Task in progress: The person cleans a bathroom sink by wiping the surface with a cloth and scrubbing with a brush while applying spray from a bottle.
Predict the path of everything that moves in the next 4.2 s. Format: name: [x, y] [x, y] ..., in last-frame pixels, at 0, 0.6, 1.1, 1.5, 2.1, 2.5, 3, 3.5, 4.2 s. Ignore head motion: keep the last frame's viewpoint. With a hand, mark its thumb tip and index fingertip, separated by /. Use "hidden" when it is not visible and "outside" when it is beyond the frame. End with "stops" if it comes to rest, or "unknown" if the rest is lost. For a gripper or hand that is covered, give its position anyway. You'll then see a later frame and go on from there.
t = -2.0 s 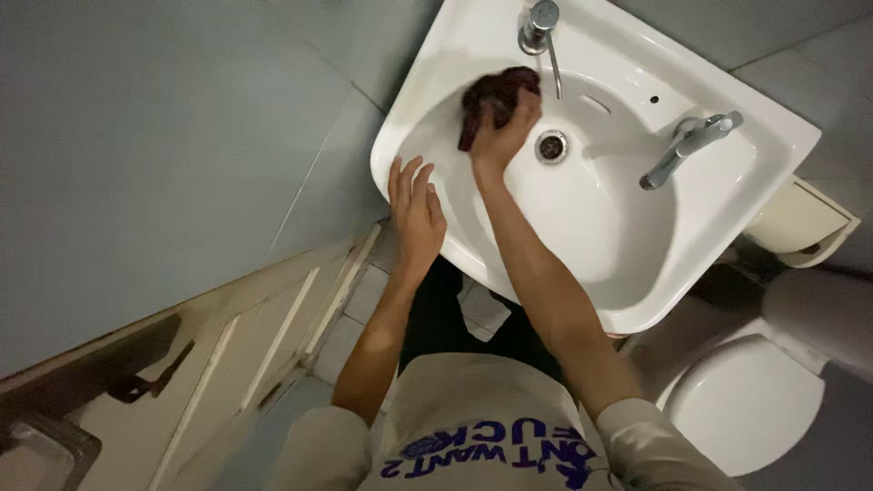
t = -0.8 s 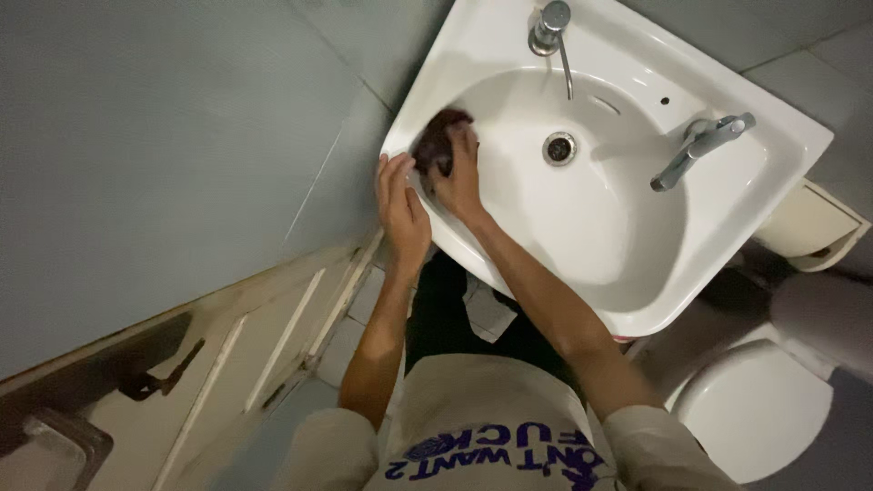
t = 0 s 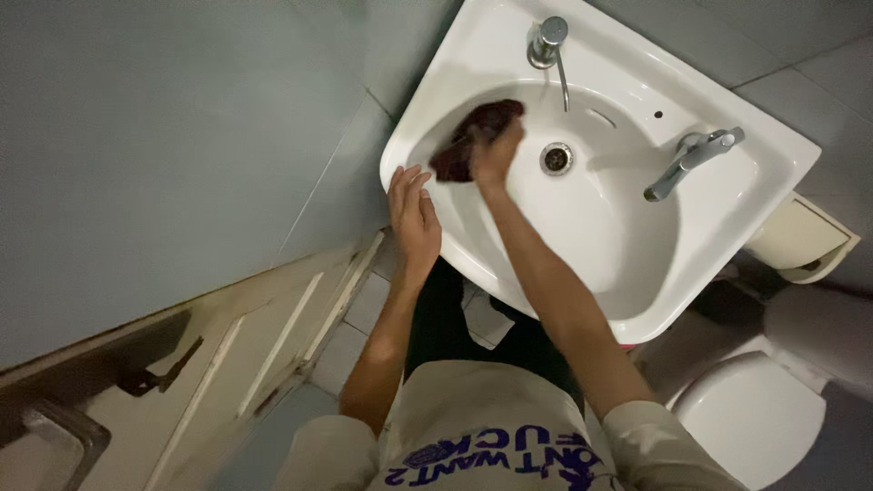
dark red patterned cloth: [473, 136] [464, 139] [478, 133] [486, 100] [499, 50] [495, 78] [492, 58] [485, 92] [505, 93]
left hand: [422, 193]/[430, 175] [432, 191]/[436, 167] [481, 192]/[467, 129] [480, 132]/[469, 77] [504, 72]/[519, 11] [499, 106]/[528, 51] [497, 69]/[522, 23] [494, 112]/[521, 64] [505, 114]/[525, 66]
right hand: [474, 125]/[512, 112] [450, 135]/[496, 120] [471, 148]/[478, 122] [506, 122]/[493, 102] [509, 163]/[495, 156] [501, 183]/[492, 172] [507, 194]/[498, 178] [505, 208]/[497, 194] [519, 212]/[510, 198]

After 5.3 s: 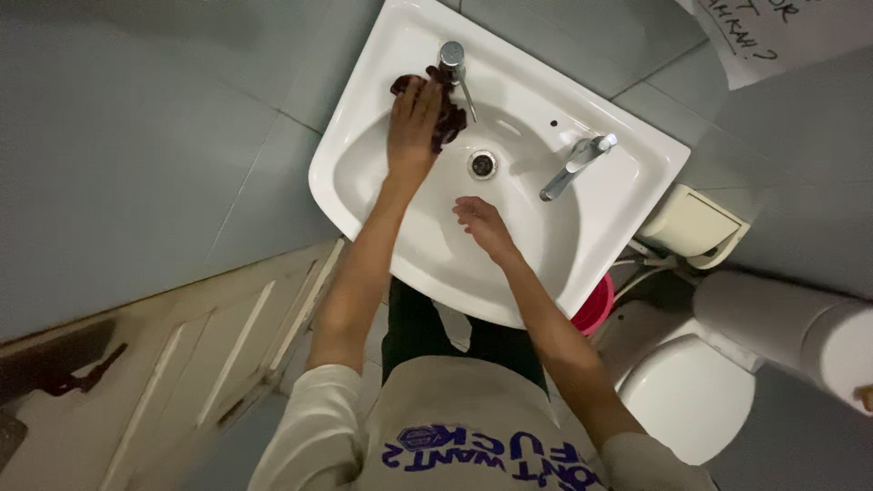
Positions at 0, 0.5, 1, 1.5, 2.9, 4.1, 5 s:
dark red patterned cloth: [432, 108] [385, 143] [428, 184] [502, 232] [553, 261] [655, 369] [692, 484]
left hand: [435, 135]/[436, 88] [390, 156]/[381, 121] [432, 196]/[412, 168] [512, 246]/[500, 222] [516, 240]/[505, 183] [608, 332]/[614, 273] [631, 408]/[651, 357]
right hand: [460, 211]/[458, 204] [457, 216]/[452, 208] [459, 235]/[467, 204] [478, 279]/[526, 203] [528, 283]/[578, 237] [611, 384]/[693, 351] [651, 480]/[747, 489]

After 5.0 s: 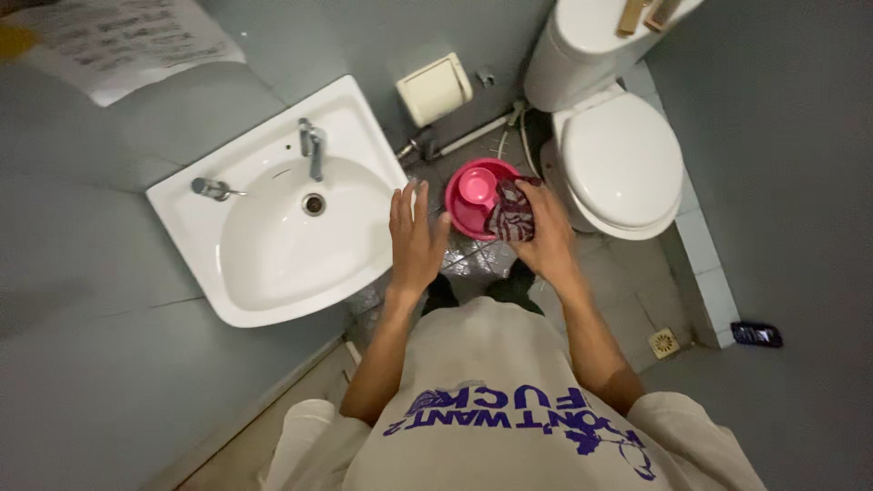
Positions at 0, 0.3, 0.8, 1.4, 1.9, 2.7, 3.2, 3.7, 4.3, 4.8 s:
dark red patterned cloth: [513, 211] [545, 191] [602, 163] [657, 149] [681, 100] [659, 7] [631, 13] [629, 17] outside outside
left hand: [446, 217]/[425, 186] [473, 194]/[450, 163] [533, 170]/[515, 138] [615, 168]/[601, 129] [664, 140]/[637, 88] [636, 28]/[608, 19] [619, 11]/[607, 12] [609, 27]/[589, 23] outside outside
right hand: [508, 235]/[521, 181] [536, 224]/[550, 164] [584, 206]/[598, 146] [638, 198]/[646, 137] [656, 147]/[678, 81] [655, 54]/[678, 10] [617, 59]/[638, 20] [626, 60]/[641, 25] [670, 47]/[681, 19] [684, 45]/[693, 21]

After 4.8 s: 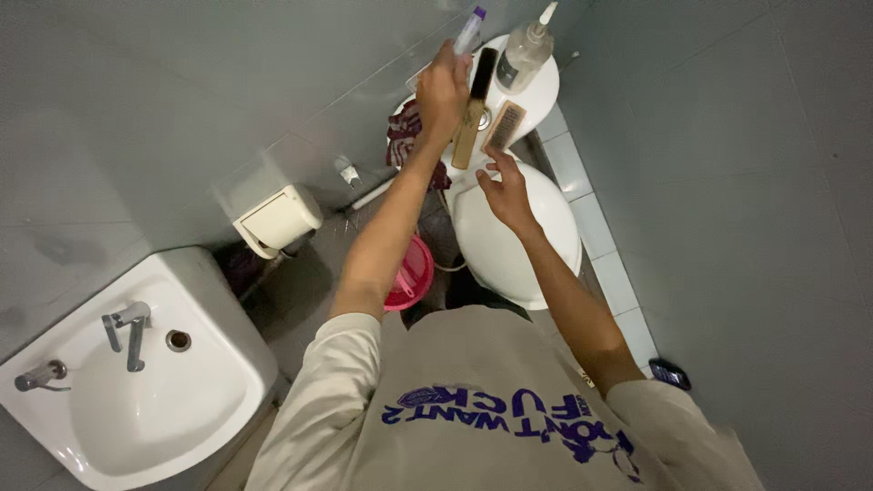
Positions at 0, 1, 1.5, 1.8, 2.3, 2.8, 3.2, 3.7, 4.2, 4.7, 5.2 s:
spray bottle with purple nozzle: [460, 55] [526, 145] [543, 184] [545, 193] [538, 207] [537, 204] [536, 212] [519, 234] [488, 245] [431, 269] [391, 299]
short wooden block scrub brush: [503, 128] [503, 128] [503, 128] [503, 128] [505, 117] [515, 130] [486, 183] [405, 272] [357, 314] [303, 375] [260, 429]
left hand: [462, 57]/[453, 41] [532, 175]/[528, 154] [563, 203]/[554, 181] [534, 131]/[530, 104] [506, 144]/[504, 99] [521, 158]/[511, 110] [477, 204]/[472, 167] [409, 286]/[392, 254] [355, 325]/[341, 301] [298, 387]/[293, 362] [263, 436]/[247, 412]
right hand: [477, 174]/[484, 146] [500, 186]/[537, 153] [534, 201]/[551, 181] [536, 207]/[556, 187] [533, 219]/[547, 197] [523, 223]/[540, 199] [518, 246]/[527, 218] [488, 276]/[499, 256] [450, 312]/[450, 297] [388, 355]/[382, 338] [333, 402]/[328, 388]

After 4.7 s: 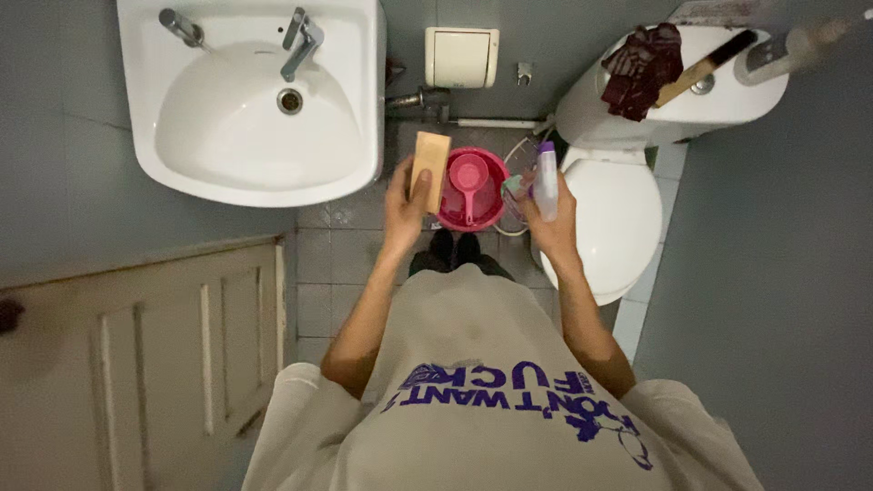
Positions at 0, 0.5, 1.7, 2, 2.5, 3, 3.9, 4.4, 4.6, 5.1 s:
spray bottle with purple nozzle: [536, 185] [469, 194] [341, 160] [318, 157] [315, 121] [314, 124] [299, 129] stops
short wooden block scrub brush: [428, 170] [365, 188] [215, 165] [179, 154] [191, 118] [202, 98] [195, 90] stops
left hand: [425, 175]/[420, 158] [378, 190]/[359, 168] [244, 173]/[227, 158] [213, 163]/[192, 143] [223, 136]/[198, 110] [231, 113]/[213, 88] [218, 106]/[203, 80] [217, 109]/[204, 86] stops
right hand: [524, 196]/[530, 178] [453, 203]/[458, 188] [330, 146]/[355, 124] [309, 143]/[323, 117] [303, 105]/[306, 73] [291, 95]/[300, 93] [281, 83]/[292, 90] [286, 83]/[294, 94] [290, 86]/[299, 97] [294, 84]/[301, 94]

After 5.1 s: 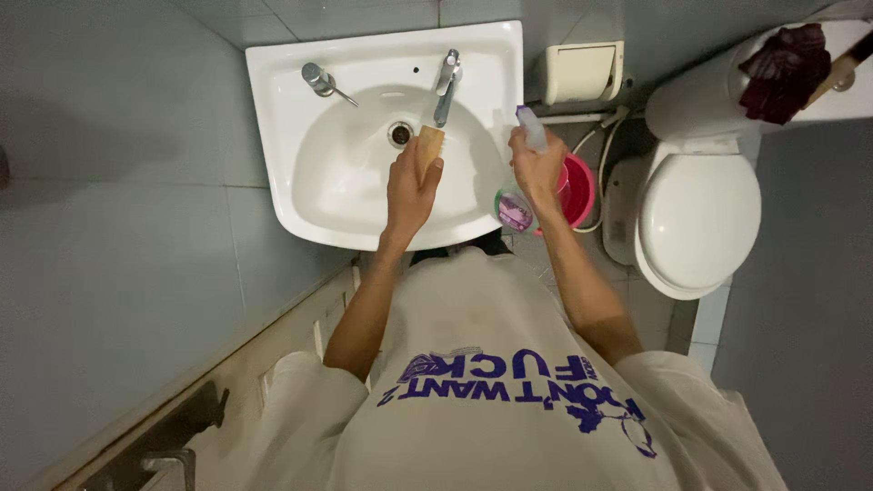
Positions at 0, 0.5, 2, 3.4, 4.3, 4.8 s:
spray bottle with purple nozzle: [521, 170] [527, 169] [516, 193] [513, 168] [521, 161] [514, 166]
right hand: [518, 129]/[515, 135] [525, 125]/[523, 133] [506, 156]/[505, 162] [502, 126]/[498, 125] [519, 116]/[516, 124] [518, 121]/[515, 127]

